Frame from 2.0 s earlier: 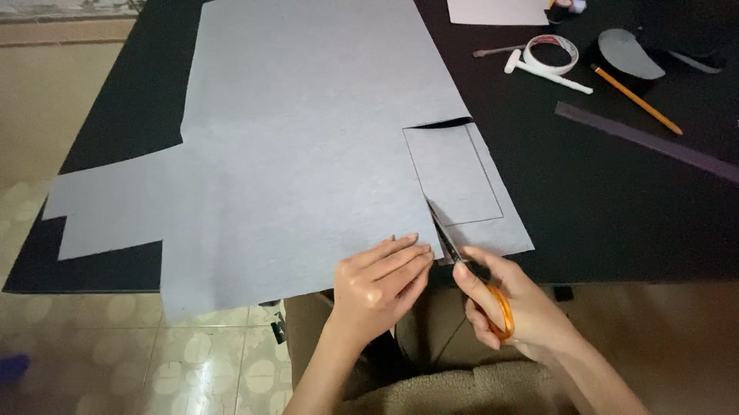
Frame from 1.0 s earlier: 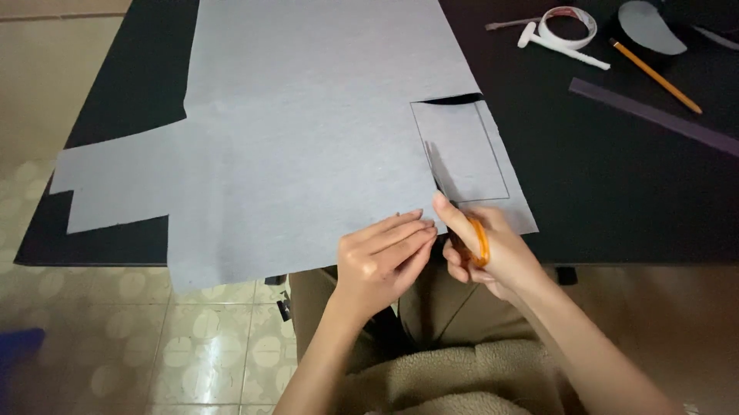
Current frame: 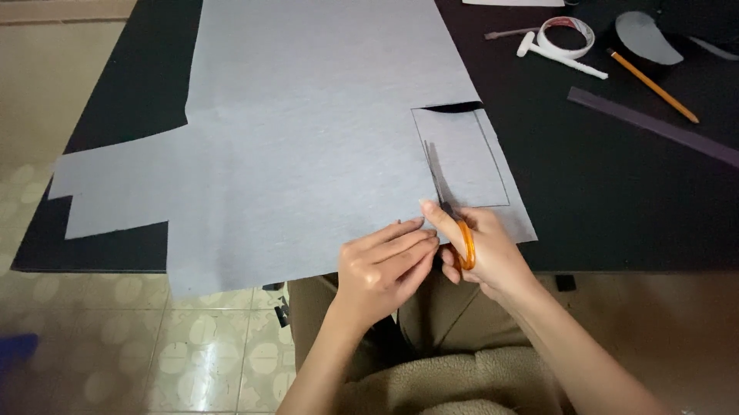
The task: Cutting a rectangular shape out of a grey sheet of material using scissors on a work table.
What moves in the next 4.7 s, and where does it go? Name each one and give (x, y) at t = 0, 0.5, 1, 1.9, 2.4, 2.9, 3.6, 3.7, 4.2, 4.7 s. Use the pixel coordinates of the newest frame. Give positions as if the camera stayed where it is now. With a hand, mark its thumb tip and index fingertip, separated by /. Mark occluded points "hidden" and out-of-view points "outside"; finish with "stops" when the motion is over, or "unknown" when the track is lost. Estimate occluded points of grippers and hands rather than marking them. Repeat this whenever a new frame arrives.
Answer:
orange-handled scissors: (446, 206) (447, 208) (447, 210) (441, 191) (440, 191) (442, 194) (440, 186) (440, 187) (440, 178) (438, 176)
right hand: (423, 198)/(436, 239) (422, 205)/(436, 241) (420, 205)/(437, 242) (419, 182)/(442, 228) (412, 182)/(436, 227) (415, 187)/(436, 228) (414, 179)/(435, 214) (414, 179)/(439, 216) (415, 167)/(446, 211) (412, 167)/(454, 205)

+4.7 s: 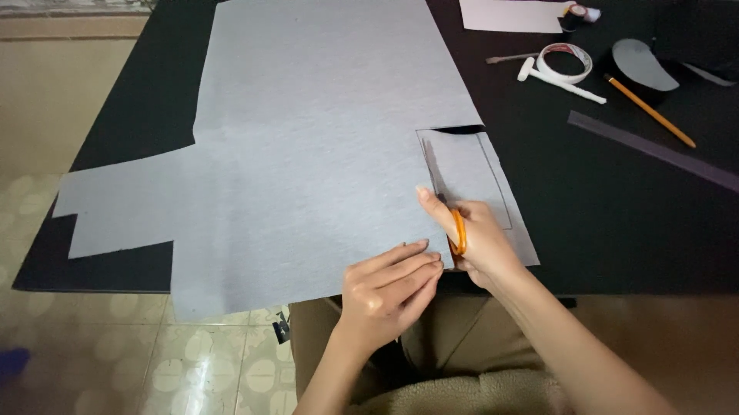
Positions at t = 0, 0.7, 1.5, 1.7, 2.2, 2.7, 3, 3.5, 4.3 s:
orange-handled scissors: (442, 198) (442, 188) (439, 188) (440, 190) (441, 192) (439, 179) stops
right hand: (417, 189)/(458, 226) (417, 180)/(447, 221) (414, 180)/(450, 215) (414, 184)/(448, 216) (414, 187)/(441, 221) (411, 170)/(441, 211) (411, 168)/(441, 210) (409, 173)/(447, 206) (408, 177)/(445, 207)

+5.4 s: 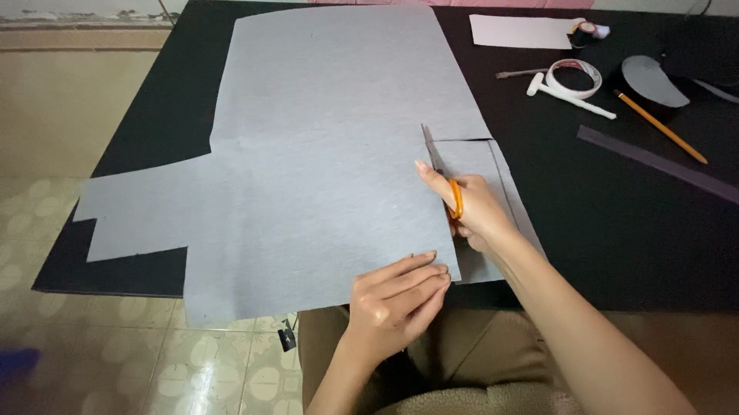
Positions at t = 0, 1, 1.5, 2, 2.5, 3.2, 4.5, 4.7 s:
orange-handled scissors: (440, 172) (519, 198) (572, 189) (567, 195) (574, 196) (565, 100) (492, 157) (493, 160)
large grey sheet: (322, 161) (326, 161) (333, 160) (320, 149) stops
small grey piece with drawn rectangle: (485, 173) (485, 173) (485, 173) (485, 173) (602, 217) (608, 40) outside outside
left hand: (447, 281)/(445, 283) (449, 278)/(451, 279) (422, 254)/(416, 223) (395, 164)/(378, 133) (503, 200)/(481, 160) (458, 161)/(461, 156) (414, 105)/(401, 85) (414, 109)/(401, 89)
right hand: (415, 163)/(445, 200) (495, 209)/(500, 222) (533, 218)/(569, 176) (534, 219)/(563, 181) (538, 223)/(570, 186) (504, 115)/(519, 91) (471, 179)/(462, 165) (473, 181)/(464, 164)

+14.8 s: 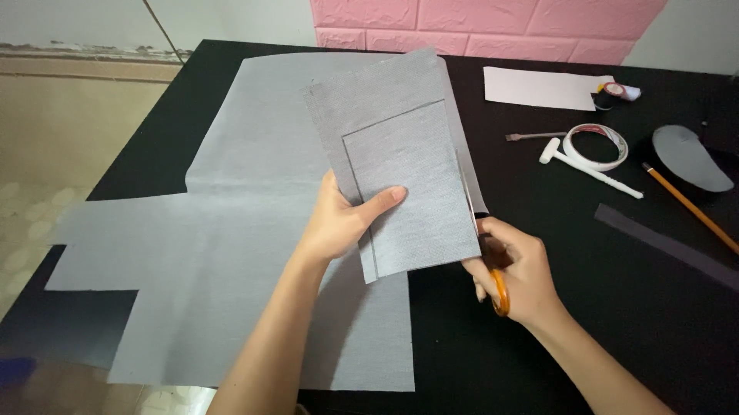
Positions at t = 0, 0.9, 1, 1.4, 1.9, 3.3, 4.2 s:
orange-handled scissors: (480, 232) (482, 234) (482, 234) (480, 233) (490, 223) (532, 200) (532, 203)
small grey piece with drawn rectangle: (394, 164) (398, 167) (399, 166) (399, 166) (400, 166) (431, 196) (432, 197)
left hand: (403, 191)/(390, 160) (404, 192)/(394, 165) (405, 191)/(395, 163) (407, 192)/(395, 163) (406, 193)/(396, 165) (430, 216)/(419, 205) (425, 213)/(422, 202)
right hand: (456, 258)/(453, 234) (457, 260)/(454, 239) (458, 262)/(455, 238) (459, 260)/(455, 237) (471, 249)/(468, 230) (485, 224)/(501, 192) (494, 222)/(500, 194)

